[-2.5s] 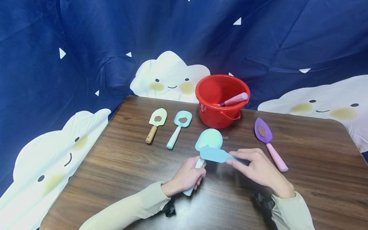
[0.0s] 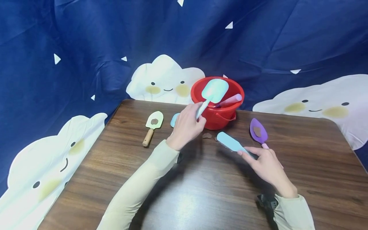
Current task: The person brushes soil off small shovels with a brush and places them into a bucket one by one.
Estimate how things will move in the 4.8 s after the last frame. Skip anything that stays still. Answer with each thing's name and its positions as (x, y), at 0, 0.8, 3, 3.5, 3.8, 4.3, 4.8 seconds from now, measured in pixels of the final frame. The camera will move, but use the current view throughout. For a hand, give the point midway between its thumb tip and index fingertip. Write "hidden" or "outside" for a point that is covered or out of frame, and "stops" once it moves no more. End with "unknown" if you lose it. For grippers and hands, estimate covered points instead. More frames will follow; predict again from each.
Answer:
light blue shovel with pale handle: (210, 98) (208, 101) (223, 105) stops
light blue brush: (235, 145) (244, 140) (279, 130) (278, 131) (281, 132) (276, 131) (263, 128)
purple shovel with pink handle: (262, 139) (262, 139) (262, 140) (259, 138) (255, 128) (244, 130) (233, 136)
brown soil clump: (258, 132) (258, 132) (258, 132) (259, 130) (259, 120) (244, 122) (237, 127)
left hand: (206, 111) (209, 106) (275, 161) (266, 153) (258, 145) (250, 146) (234, 158)
right hand: (245, 150) (255, 147) (289, 141) (287, 141) (290, 143) (286, 142) (273, 137)

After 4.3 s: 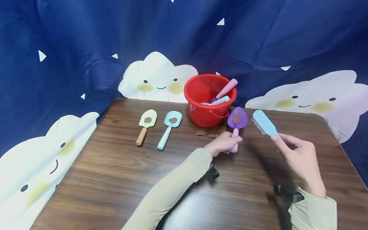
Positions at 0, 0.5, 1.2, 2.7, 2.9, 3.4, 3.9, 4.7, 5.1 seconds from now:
light blue brush: (268, 127) (255, 124) (234, 117) (212, 129) (213, 128) (215, 127) (221, 126) (220, 129) (222, 127)
purple shovel with pink handle: (236, 127) (227, 133) (208, 136) (202, 140) (203, 141) (205, 144) (206, 145) (210, 148) (210, 148)
brown soil clump: (237, 119) (230, 123) (213, 124) hidden hidden (204, 130) (205, 130) (208, 132) (210, 131)
left hand: (243, 142) (227, 154) (211, 154) (213, 159) (212, 160) (214, 164) (216, 165) (218, 169) (219, 170)
right hand: (277, 137) (265, 132) (245, 125) (222, 132) (223, 131) (227, 129) (233, 130) (231, 132) (233, 129)

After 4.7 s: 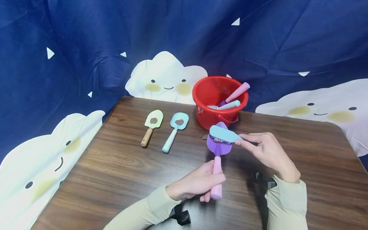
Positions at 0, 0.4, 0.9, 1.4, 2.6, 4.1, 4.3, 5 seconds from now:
light blue brush: (229, 135) (231, 133) (229, 142) (229, 137) (234, 144) (244, 132) (251, 125) (254, 128)
purple shovel with pink handle: (218, 157) (219, 157) (218, 155) (218, 158) (219, 159) (216, 165) (215, 166) (205, 145)
left hand: (226, 179) (227, 180) (227, 177) (227, 181) (228, 182) (222, 187) (221, 187) (202, 165)
right hand: (241, 140) (244, 137) (243, 146) (242, 141) (247, 148) (257, 137) (263, 133) (268, 136)

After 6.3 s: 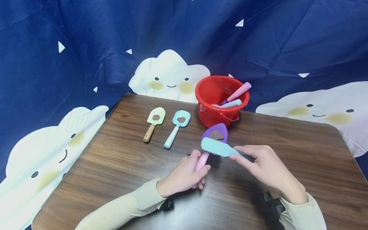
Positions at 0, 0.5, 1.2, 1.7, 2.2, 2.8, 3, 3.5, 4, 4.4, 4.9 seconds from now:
light blue brush: (222, 149) (219, 150) (226, 138) (227, 137) (218, 152) (232, 135) (225, 140) (224, 145) (230, 135) (215, 150) (230, 134)
purple shovel with pink handle: (209, 144) (206, 154) (207, 160) (207, 160) (207, 161) (210, 160) (208, 156) (209, 158) (211, 159) stops
brown soil clump: (216, 135) (213, 136) (217, 143) (241, 143) (268, 142) stops
left hand: (211, 165) (208, 172) (209, 177) (209, 178) (208, 178) (212, 177) (214, 172) (214, 175) (214, 176) (213, 175) (210, 177)
right hand: (236, 153) (233, 154) (239, 142) (239, 143) (231, 156) (242, 142) (235, 145) (237, 150) (239, 142) (229, 154) (241, 141)

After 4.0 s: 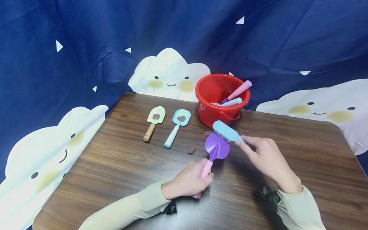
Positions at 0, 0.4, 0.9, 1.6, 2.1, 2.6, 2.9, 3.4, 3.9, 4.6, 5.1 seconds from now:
light blue brush: (231, 134) (216, 149) (231, 133) (224, 147) (233, 134) (229, 133) (217, 145) (235, 129) (225, 143) (233, 133) (224, 139)
purple shovel with pink handle: (212, 158) (211, 158) (212, 159) (208, 154) (210, 155) (209, 155) (210, 155) (212, 156) (207, 152) (210, 155) (211, 157)
right hand: (241, 141) (230, 153) (242, 140) (238, 152) (243, 142) (240, 140) (231, 149) (246, 136) (240, 147) (244, 141) (237, 145)

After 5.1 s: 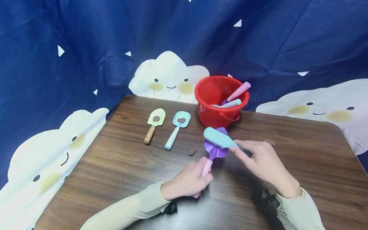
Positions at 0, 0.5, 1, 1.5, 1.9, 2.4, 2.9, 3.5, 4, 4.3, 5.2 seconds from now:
light blue brush: (223, 140) (224, 140) (235, 130) (222, 147) (237, 132) (225, 139) (226, 139) (230, 138) (232, 140) (240, 128) (226, 140)
right hand: (237, 145) (238, 145) (246, 139) (237, 153) (248, 140) (239, 146) (239, 145) (244, 145) (245, 146) (252, 136) (239, 147)

